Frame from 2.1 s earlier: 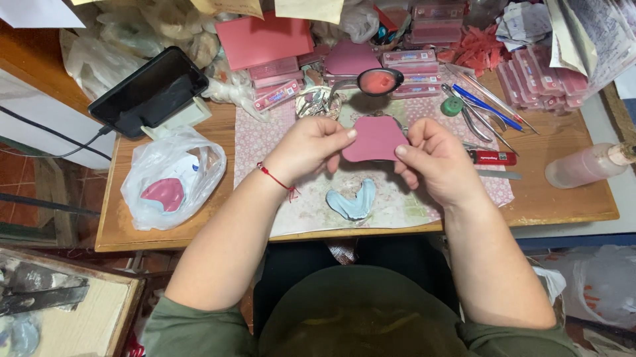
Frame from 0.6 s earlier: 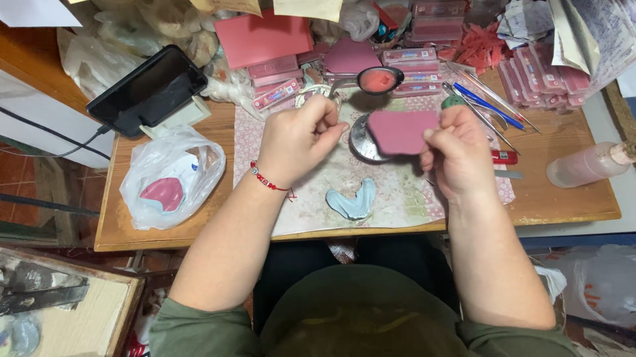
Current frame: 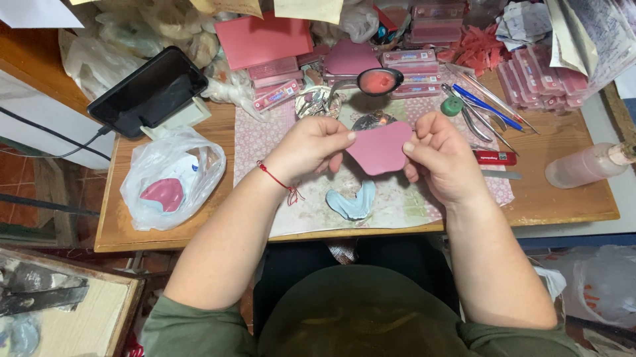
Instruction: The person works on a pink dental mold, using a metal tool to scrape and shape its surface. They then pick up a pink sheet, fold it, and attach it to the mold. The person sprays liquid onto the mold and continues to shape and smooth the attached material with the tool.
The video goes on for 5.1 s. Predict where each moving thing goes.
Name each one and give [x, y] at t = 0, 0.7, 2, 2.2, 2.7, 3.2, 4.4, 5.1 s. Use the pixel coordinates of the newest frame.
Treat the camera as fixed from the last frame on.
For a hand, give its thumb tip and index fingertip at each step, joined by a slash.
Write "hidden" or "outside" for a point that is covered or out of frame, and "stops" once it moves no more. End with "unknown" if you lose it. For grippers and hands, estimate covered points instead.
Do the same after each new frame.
pink wax sheet: [381, 148] [369, 133] [390, 125] [374, 138] [370, 134] [381, 150] [354, 134] [378, 134]
left hand: [352, 137]/[353, 148] [342, 127]/[342, 136] [342, 123]/[334, 131] [356, 137]/[355, 150] [348, 133]/[349, 144] [359, 140]/[363, 131] [330, 118]/[334, 129] [353, 137]/[357, 132]
right hand: [403, 146]/[421, 134] [419, 133]/[432, 127] [412, 137]/[432, 132] [396, 151]/[416, 143] [416, 130]/[433, 130] [406, 144]/[420, 131] [413, 129]/[430, 129] [430, 129]/[421, 133]

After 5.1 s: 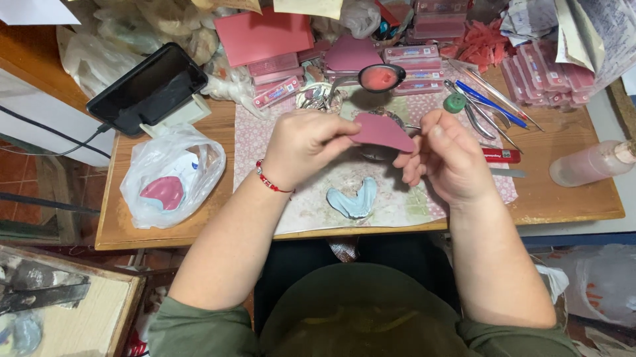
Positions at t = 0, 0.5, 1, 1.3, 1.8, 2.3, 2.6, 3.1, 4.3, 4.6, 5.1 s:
pink wax sheet: [381, 132] [383, 139] [379, 137] [358, 118] [383, 143] [406, 124] [396, 129] [378, 134] [384, 130] [406, 123] [367, 113]
left hand: [356, 135]/[359, 130] [342, 122]/[324, 125] [357, 136]/[358, 148] [336, 119]/[338, 131] [352, 134]/[358, 132] [344, 128]/[342, 125] [338, 119]/[330, 116] [355, 123]/[352, 116] [357, 138]/[352, 136] [372, 138]/[368, 139] [348, 118]/[333, 122]
right hand: [434, 127]/[425, 131] [407, 149]/[425, 136] [401, 149]/[418, 138] [423, 124]/[438, 125] [428, 126]/[419, 129] [432, 126]/[451, 118] [423, 129]/[441, 122] [403, 140]/[410, 122] [425, 141]/[420, 135] [450, 130]/[443, 132] [401, 131]/[401, 133]

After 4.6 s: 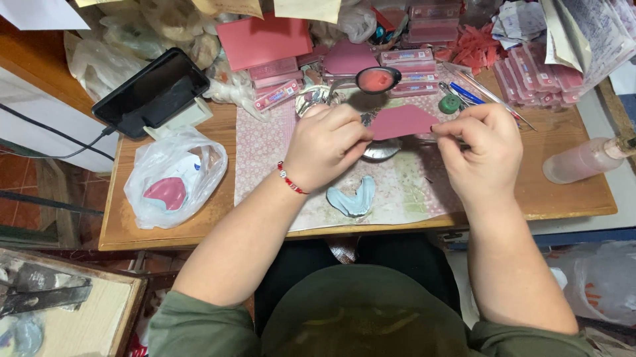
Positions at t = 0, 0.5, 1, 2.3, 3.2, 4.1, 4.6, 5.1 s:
pink wax sheet: [401, 122] [364, 113] [385, 131] [375, 125] [376, 117] [364, 121] [373, 135] [364, 121]
left hand: [368, 137]/[365, 138] [344, 117]/[330, 122] [357, 135]/[351, 134] [348, 126]/[358, 108] [347, 124]/[338, 126] [332, 118]/[332, 117] [345, 127]/[337, 109] [337, 111]/[341, 86]
right hand: [444, 129]/[437, 130] [397, 130]/[397, 132] [422, 145]/[419, 145] [403, 129]/[401, 121] [414, 131]/[412, 132] [398, 137]/[396, 135] [400, 121]/[423, 110] [392, 129]/[399, 110]

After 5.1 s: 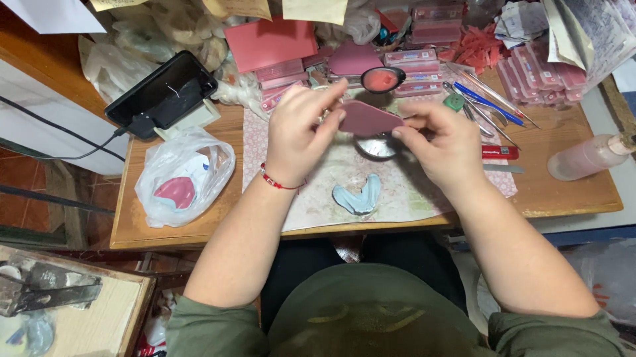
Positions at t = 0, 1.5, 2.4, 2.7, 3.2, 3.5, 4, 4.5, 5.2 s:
pink wax sheet: [369, 119] [376, 132] [384, 121] [407, 126] [371, 130] [366, 204] [359, 199] stops
left hand: [342, 110]/[346, 85] [347, 122]/[337, 104] [354, 120]/[355, 113] [375, 134]/[373, 134] [336, 128]/[329, 136] [333, 201]/[323, 184] [332, 200]/[322, 192] [333, 197]/[322, 188] [345, 197]/[334, 189]
right hand: [396, 127]/[403, 109] [406, 121]/[434, 109] [422, 117]/[420, 119] [450, 115]/[447, 118] [406, 134]/[409, 130] [393, 183]/[398, 167] [382, 177]/[382, 170] [383, 177]/[381, 169] [372, 182]/[377, 171]

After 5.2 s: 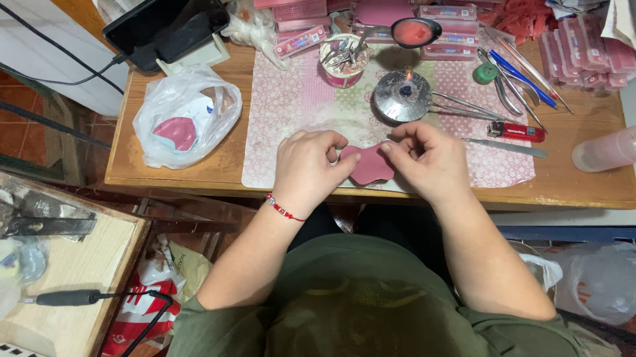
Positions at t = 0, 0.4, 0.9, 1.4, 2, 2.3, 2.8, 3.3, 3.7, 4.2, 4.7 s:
pink wax sheet: [369, 164] [371, 170] [377, 179] [378, 176] [378, 178] [383, 169] [378, 168] [380, 162] [369, 157] [335, 146] [338, 143]
light blue dental cast: [370, 173] [371, 168] [377, 173] [379, 171] [380, 172] [388, 164] [384, 165] [385, 161] [376, 157] [336, 150] [336, 147]
flat metal wax knife: [507, 147] [507, 147] [507, 147] [507, 147] [507, 147] [507, 147] [507, 147] [507, 147] [507, 147] [493, 146] [458, 148]
left hand: [356, 156]/[345, 148] [361, 160]/[347, 157] [362, 164]/[352, 159] [365, 163]/[353, 160] [369, 164]/[357, 155] [389, 207]/[385, 180] [375, 177]/[381, 172] [374, 172]/[384, 170] [364, 163]/[360, 163] [326, 140]/[333, 132] [329, 139]/[334, 107]
right hand: [386, 145]/[393, 134] [385, 151]/[391, 144] [387, 169]/[403, 145] [402, 164]/[417, 169] [397, 159]/[399, 152] [406, 152]/[406, 148] [402, 153]/[405, 149] [408, 158]/[413, 149] [392, 168]/[408, 153] [517, 168]/[514, 161] [449, 189]/[456, 159]

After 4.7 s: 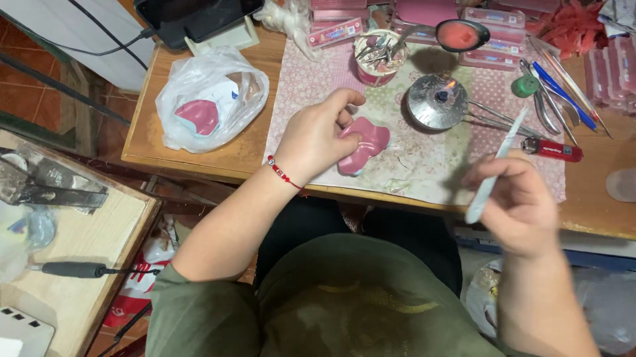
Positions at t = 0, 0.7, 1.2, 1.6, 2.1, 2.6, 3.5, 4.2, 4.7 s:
pink wax sheet: [362, 144] [362, 144] [361, 144] [361, 144] [361, 144] [361, 145] [364, 147] [414, 181] [413, 182]
light blue dental cast: [361, 149] [361, 149] [360, 149] [361, 149] [360, 148] [361, 150] [364, 151] [417, 182] [416, 182]
flat metal wax knife: [497, 166] [390, 181] [391, 174] [395, 183] [397, 189] [415, 197] [509, 178] [526, 164] [526, 164]
left hand: [353, 139]/[362, 106] [356, 140]/[360, 106] [358, 140]/[358, 108] [359, 141]/[357, 109] [358, 142]/[356, 109] [358, 139]/[356, 108] [361, 140]/[352, 136] [408, 177]/[406, 139] [404, 175]/[400, 142]
right hand: [473, 204]/[484, 174] [384, 180]/[385, 183] [383, 176]/[386, 173] [389, 185]/[391, 186] [388, 188]/[393, 194] [406, 198]/[408, 199] [513, 179]/[499, 175] [421, 175]/[428, 151] [422, 163]/[425, 147]

